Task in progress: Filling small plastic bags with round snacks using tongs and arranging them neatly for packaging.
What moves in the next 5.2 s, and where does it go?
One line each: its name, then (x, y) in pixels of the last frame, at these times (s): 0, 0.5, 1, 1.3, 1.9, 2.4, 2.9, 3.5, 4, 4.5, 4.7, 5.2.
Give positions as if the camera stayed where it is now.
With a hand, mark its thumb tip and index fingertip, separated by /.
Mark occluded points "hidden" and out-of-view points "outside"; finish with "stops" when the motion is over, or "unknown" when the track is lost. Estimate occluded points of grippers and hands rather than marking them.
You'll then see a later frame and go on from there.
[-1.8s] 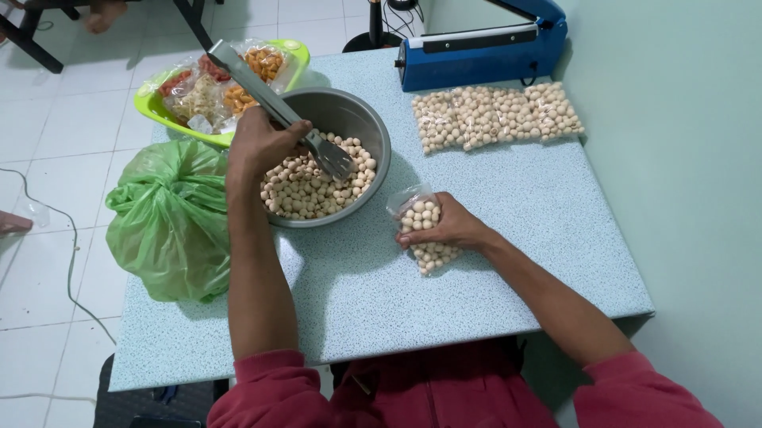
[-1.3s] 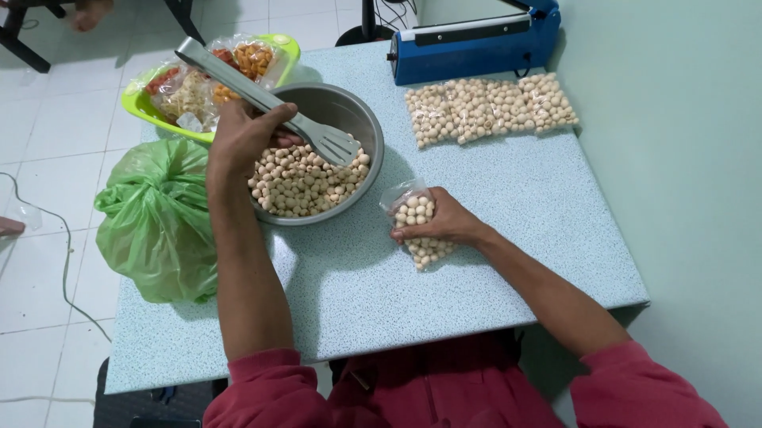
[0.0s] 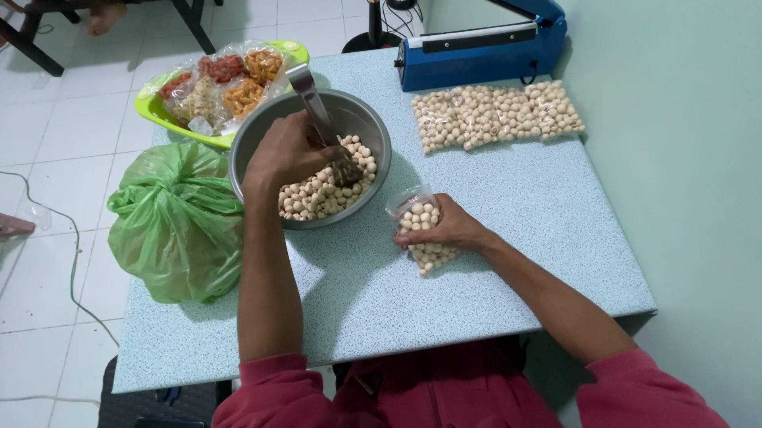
metal tongs: (324, 124) (301, 116) (285, 107) (266, 102) (284, 116) (275, 102) (277, 119) (291, 126) (293, 127) (297, 125) (304, 123) (338, 127)
left hand: (345, 152)/(333, 140) (328, 139)/(309, 139) (309, 121)/(301, 120) (303, 116)/(271, 113) (309, 125)/(304, 123) (308, 113)/(290, 110) (308, 127)/(250, 114) (310, 134)/(293, 118) (307, 129)/(297, 123) (302, 125)/(295, 123) (308, 123)/(301, 118) (349, 131)/(339, 118)
right hand: (412, 240)/(411, 225) (409, 238)/(408, 225) (407, 240)/(406, 223) (407, 238)/(408, 224) (411, 238)/(410, 222) (409, 242)/(408, 224) (404, 244)/(403, 224) (397, 246)/(391, 222) (398, 246)/(392, 222) (396, 249)/(394, 226) (398, 250)/(398, 228) (392, 253)/(393, 233)

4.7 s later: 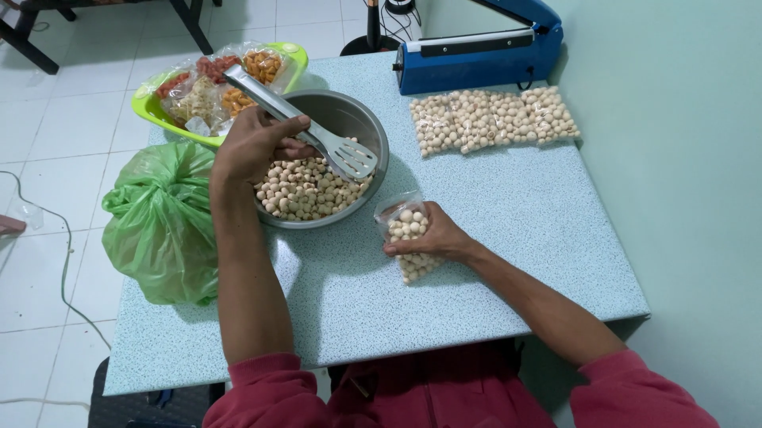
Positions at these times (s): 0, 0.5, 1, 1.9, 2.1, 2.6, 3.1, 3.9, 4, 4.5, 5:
metal tongs: (301, 124) (335, 128) (353, 125) (308, 130) (310, 134) (311, 140) stops
small clear bag of round snacks: (410, 239) (409, 241) (412, 240) (424, 220) (428, 217) (476, 180) (440, 191) (441, 201) (440, 204) stops
left hand: (305, 124)/(298, 119) (346, 132)/(336, 120) (364, 135)/(345, 110) (334, 138)/(293, 135) (327, 142)/(285, 126) (487, 196)/(444, 140) (460, 220)/(445, 212) (450, 210)/(444, 209) (446, 211)/(446, 208) (447, 224)/(444, 213) (446, 234)/(444, 218)
right hand: (394, 252)/(394, 230) (388, 255)/(389, 234) (392, 247)/(388, 224) (411, 198)/(399, 197) (426, 178)/(411, 196) (499, 139)/(471, 148) (447, 164)/(428, 159) (440, 164)/(428, 163) (442, 160)/(427, 163) (451, 158)/(430, 163) (478, 143)/(438, 144)

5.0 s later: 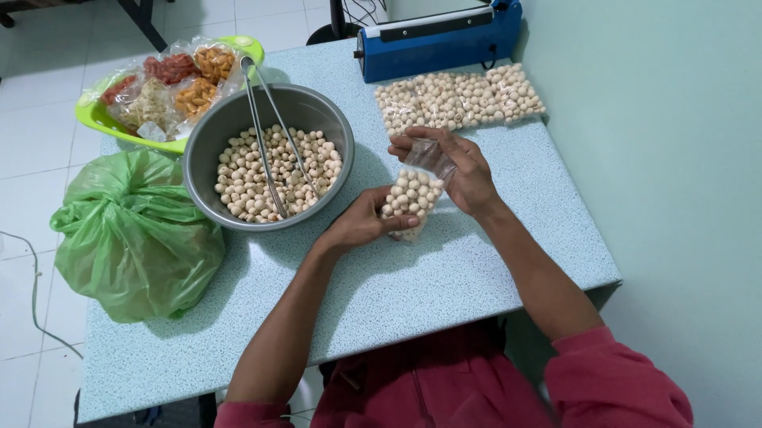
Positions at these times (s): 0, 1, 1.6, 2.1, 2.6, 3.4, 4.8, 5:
small clear bag of round snacks: (414, 195) (419, 191) (412, 180) (426, 176) (419, 182) (415, 194) (412, 197) (410, 199)
left hand: (420, 222)/(418, 206) (426, 216)/(423, 202) (419, 207)/(416, 189) (424, 213)/(420, 204) (430, 207)/(417, 200) (389, 177)/(413, 179) (380, 176)/(385, 203) (376, 174)/(388, 190)
right hand: (443, 127)/(404, 131) (415, 164)/(414, 127) (456, 126)/(417, 120) (435, 128)/(413, 134) (429, 139)/(398, 148) (433, 142)/(404, 171) (426, 198)/(412, 162) (424, 187)/(414, 167)

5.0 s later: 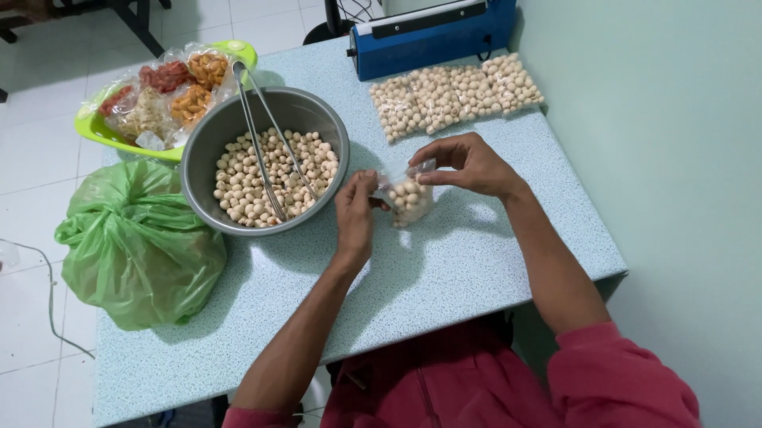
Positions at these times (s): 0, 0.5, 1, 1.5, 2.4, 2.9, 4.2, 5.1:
left hand: (372, 174)/(384, 188) (396, 177)/(400, 163) (393, 179)/(406, 172) (392, 178)/(402, 169) (400, 188)/(395, 178) (401, 185)/(386, 177) (395, 174)/(377, 170) (391, 180)/(395, 174)
right hand: (420, 185)/(409, 164) (414, 175)/(409, 167) (417, 163)/(411, 151) (404, 171)/(388, 153) (412, 146)/(403, 146) (403, 164)/(404, 156) (406, 151)/(403, 169) (398, 159)/(387, 174)

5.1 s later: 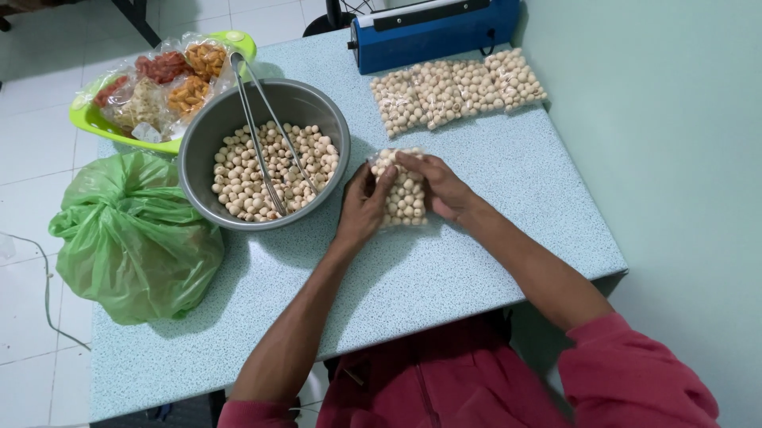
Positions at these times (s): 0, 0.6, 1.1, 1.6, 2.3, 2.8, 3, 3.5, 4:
small clear bag of round snacks: (401, 190) (419, 180) (421, 180) (420, 183) (423, 195) stops
left hand: (391, 175)/(395, 170) (441, 210)/(416, 157) (444, 214)/(426, 159) (399, 179)/(377, 154) (405, 179)/(407, 196) (378, 191)/(383, 180) (380, 193)/(383, 180) (381, 193)/(381, 183) (373, 189)/(376, 182)
right hand: (398, 154)/(386, 169) (420, 135)/(398, 149) (417, 133)/(392, 148) (411, 142)/(400, 172) (406, 152)/(425, 180) (419, 143)/(408, 147) (434, 132)/(405, 126) (381, 197)/(379, 161) (429, 144)/(407, 127)

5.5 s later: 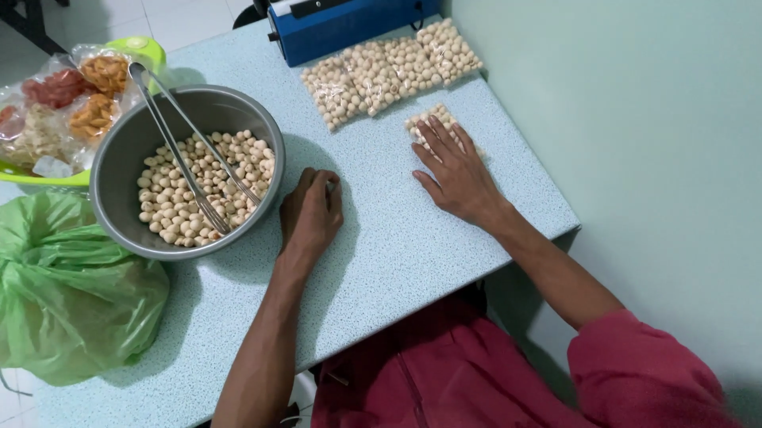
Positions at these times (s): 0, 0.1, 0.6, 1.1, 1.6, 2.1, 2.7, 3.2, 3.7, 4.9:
small clear bag of round snacks: (441, 133) (442, 131) (463, 118) (473, 117) (478, 115) (490, 106) (488, 103) (487, 103) (481, 105) (481, 105)
left hand: (335, 188)/(337, 183) (335, 187)/(338, 181) (338, 187)/(338, 183) (337, 188)/(338, 184) (337, 188)/(338, 184) (337, 189)/(338, 185) (337, 189)/(338, 184) (337, 187)/(338, 182) (337, 187)/(337, 182) (44, 28)/(37, 20)
right hand: (412, 173)/(412, 147) (414, 172)/(413, 151) (432, 155)/(427, 145) (429, 156)/(438, 137) (434, 154)/(443, 136) (449, 143)/(455, 132) (448, 139)/(453, 128) (447, 142)/(450, 131) (401, 182)/(394, 175) (336, 189)/(325, 183)

